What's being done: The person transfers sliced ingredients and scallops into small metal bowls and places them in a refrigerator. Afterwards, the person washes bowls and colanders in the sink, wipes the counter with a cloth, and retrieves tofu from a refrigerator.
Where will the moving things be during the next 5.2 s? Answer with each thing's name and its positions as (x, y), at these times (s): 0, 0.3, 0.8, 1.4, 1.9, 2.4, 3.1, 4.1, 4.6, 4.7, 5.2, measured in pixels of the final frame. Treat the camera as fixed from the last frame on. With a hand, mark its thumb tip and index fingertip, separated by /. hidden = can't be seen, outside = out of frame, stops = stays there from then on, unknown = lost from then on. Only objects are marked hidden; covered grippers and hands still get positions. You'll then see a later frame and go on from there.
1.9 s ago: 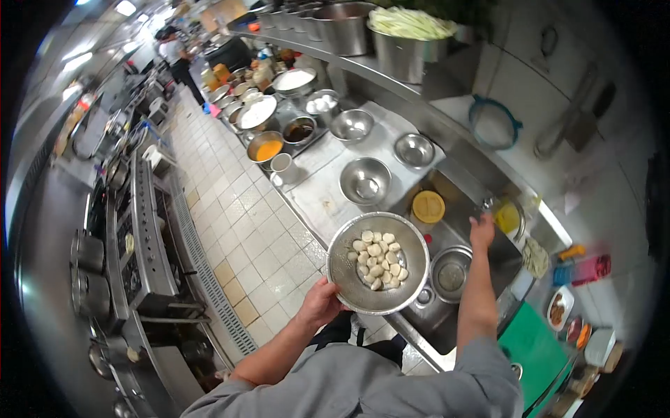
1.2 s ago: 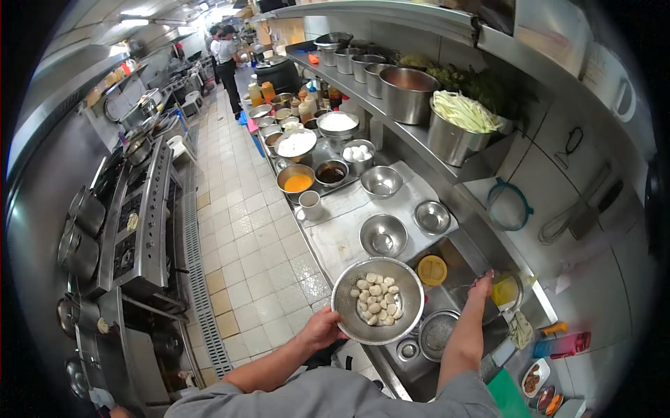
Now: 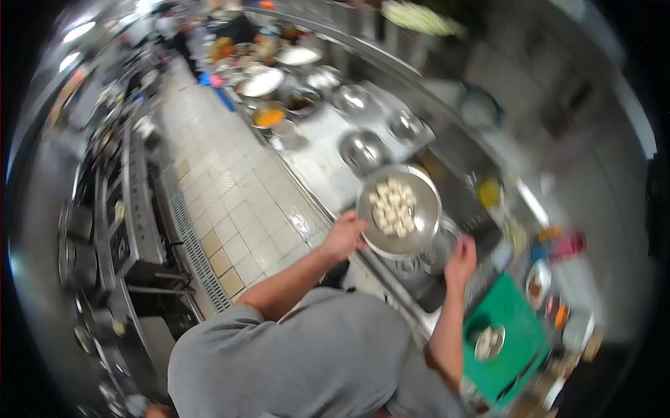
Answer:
perforated steel colander: (399, 211) (429, 235) (441, 259) (467, 285) (457, 270) (453, 270) (448, 273) (465, 284) (467, 292) stops
handful of white scallops: (394, 208) (424, 224) (441, 260) (509, 344) (481, 307) (445, 265) (441, 284) (498, 341) (460, 299) (459, 299) (463, 294)
left hand: (366, 224)/(371, 218) (403, 244)/(411, 237) (420, 263)/(426, 257) (453, 287)/(459, 281) (439, 273)/(446, 266) (432, 271)/(440, 265) (432, 274)/(435, 269) (451, 284)/(458, 277) (451, 290)/(459, 287) stops
right hand: (457, 243)/(456, 240) (421, 238)/(433, 222) (445, 273)/(449, 261) (506, 340)/(513, 337) (499, 336)/(503, 332) (437, 275)/(455, 261) (436, 295)/(440, 287) (497, 335)/(499, 338) (478, 292)/(484, 286) (477, 287)/(481, 281) (454, 299)/(460, 292)

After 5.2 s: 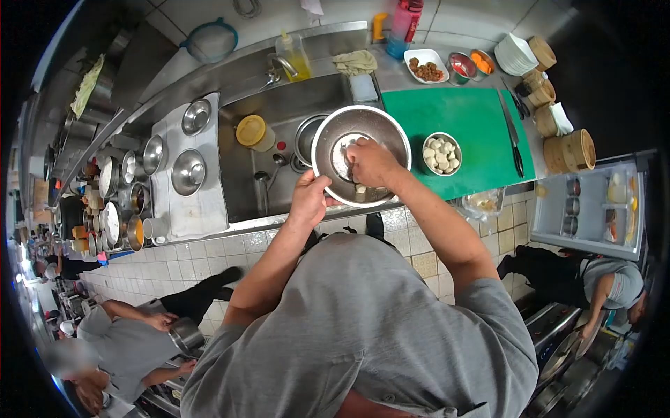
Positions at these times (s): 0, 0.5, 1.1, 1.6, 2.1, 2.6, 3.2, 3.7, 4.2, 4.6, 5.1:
perforated steel colander: (361, 156) (343, 157) (333, 182) (320, 167) (301, 149) (325, 138) stops
handful of white scallops: (354, 159) hidden hidden (314, 177) (343, 140) (443, 236) (470, 254) (450, 242) (454, 293) (454, 284) (454, 307)
left hand: (329, 180)/(333, 169) (320, 183)/(321, 175) (304, 202)/(303, 199) (301, 187)/(305, 185) (291, 164)/(292, 163) (353, 193)/(352, 189) (360, 193)/(358, 194) (279, 103)/(274, 103) (277, 81)/(268, 89) (307, 86)/(308, 86) (259, 85)/(266, 85)
right hand: (353, 172)/(350, 161) (349, 191)/(347, 183) (317, 215)/(328, 211) (305, 188)/(314, 188) (330, 135)/(335, 146) (441, 218)/(436, 227) (478, 239)/(467, 247) (456, 228)/(449, 234) (466, 281)/(457, 285) (464, 274)/(455, 278) (463, 296)/(453, 301)

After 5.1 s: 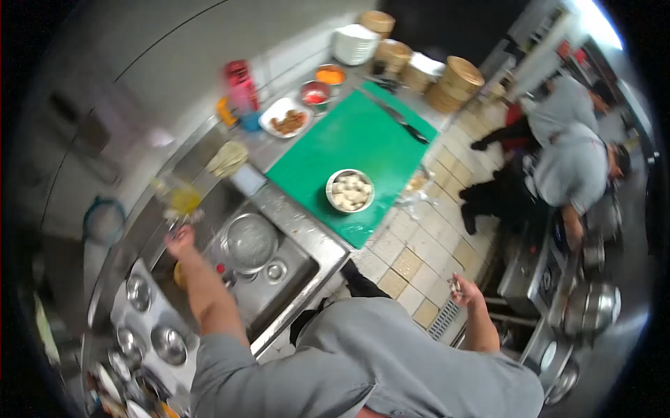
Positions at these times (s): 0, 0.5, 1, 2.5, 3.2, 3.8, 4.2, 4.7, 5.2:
small steel bowl of scallops: (350, 191) (350, 191) (350, 191) (350, 191) (357, 182) (381, 181) (474, 144) (489, 73) (465, 45)
handful of white scallops: (455, 285) (440, 271) (244, 285) (359, 191) hidden hidden hidden hidden hidden
refrigerator door: (494, 114) (494, 114) (494, 114) (494, 114) (494, 114) (510, 78) (515, 73) (532, 76) (528, 72)
left hand: (166, 233)/(172, 229) (221, 256)/(223, 255) (238, 274)/(252, 256) (363, 187)/(363, 183) (385, 179)/(377, 161) (414, 177)/(403, 156) (496, 144)/(493, 125) (503, 77)/(500, 67) (475, 48)/(469, 40)
right hand: (456, 272)/(451, 283) (441, 261)/(435, 270) (237, 296)/(245, 285) (427, 195)/(422, 189) (503, 169)/(500, 165) (514, 48)/(530, 43) (533, 64)/(535, 58) (557, 88)/(558, 86) (559, 90)/(559, 89)

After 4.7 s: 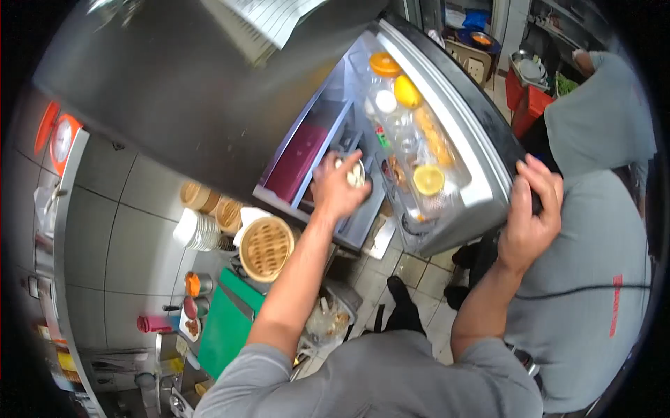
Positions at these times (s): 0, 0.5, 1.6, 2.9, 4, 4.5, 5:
small steel bowl of scallops: (351, 173) (334, 96) hidden hidden hidden hidden hidden
refrigerator door: (434, 146) (416, 84) (337, 320) hidden hidden hidden hidden
black-handled scissors: (239, 261) (239, 261) (239, 261) (241, 253) (120, 386) (109, 367) (101, 349)
left hand: (366, 187)/(358, 155) (343, 98)/(331, 86) (327, 379)/(323, 371) outside (121, 408)/(121, 406) (156, 404)/(157, 402) outside
right hand: (520, 181)/(524, 166) (532, 179)/(534, 159) (430, 284)/(474, 268) (242, 268)/(244, 253) outside (204, 403)/(206, 401) (179, 382)/(177, 377)

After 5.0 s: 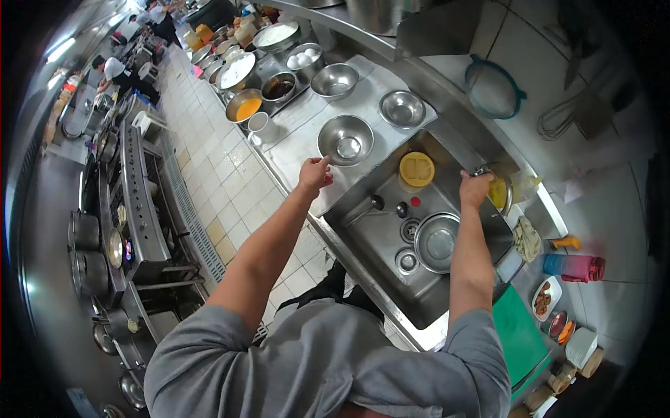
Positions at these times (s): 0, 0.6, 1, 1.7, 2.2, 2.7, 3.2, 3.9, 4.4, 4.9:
perforated steel colander: (438, 242) (441, 243) (445, 241) (446, 238) (453, 251) (436, 237) (435, 235) (457, 256) (424, 257) (425, 236)
large steel mixing bowl: hidden (440, 244) (444, 242) (443, 241) (424, 240) (417, 222) (415, 216) (425, 210) (414, 225) (420, 235)
medium steel bowl: (345, 140) (326, 76) (336, 78) stops
left hand: (327, 156)/(326, 162) (310, 91)/(314, 91) (327, 116)/(329, 118) (409, 231)/(412, 236) (413, 240)/(416, 241) (402, 233)/(406, 233) (399, 226)/(401, 226) (401, 227)/(395, 229) (395, 219)/(396, 208) (349, 115)/(363, 132)
right hand: (470, 173)/(480, 177) (456, 256)/(457, 259) (444, 255)/(445, 260) (477, 245)/(483, 231) (481, 262)/(486, 256) (463, 260)/(468, 256) (465, 251)/(469, 248) (457, 290)/(463, 294) (464, 280)/(467, 290) (434, 271)/(448, 267)

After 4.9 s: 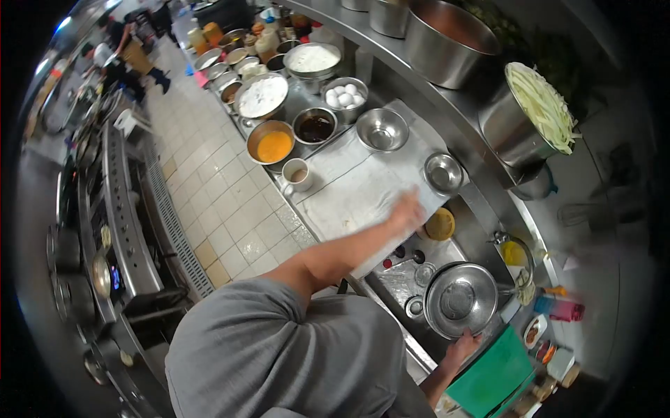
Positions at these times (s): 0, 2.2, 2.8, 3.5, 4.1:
perforated steel colander: (461, 300) hidden (394, 140) (394, 140) hidden
large steel mixing bowl: (461, 302) hidden (386, 155) (386, 155) hidden
metal spoons: (407, 256) (407, 256) (407, 256) (434, 264) (472, 290)
left hand: (410, 188)/(417, 202) (396, 188)/(392, 172) (367, 183)/(368, 188) (345, 240)/(344, 240) (460, 295)/(457, 291)
right hand: (466, 326)/(475, 322) (435, 197)/(432, 194) (426, 266)/(426, 267) (447, 267)/(450, 264) (478, 306)/(484, 297)

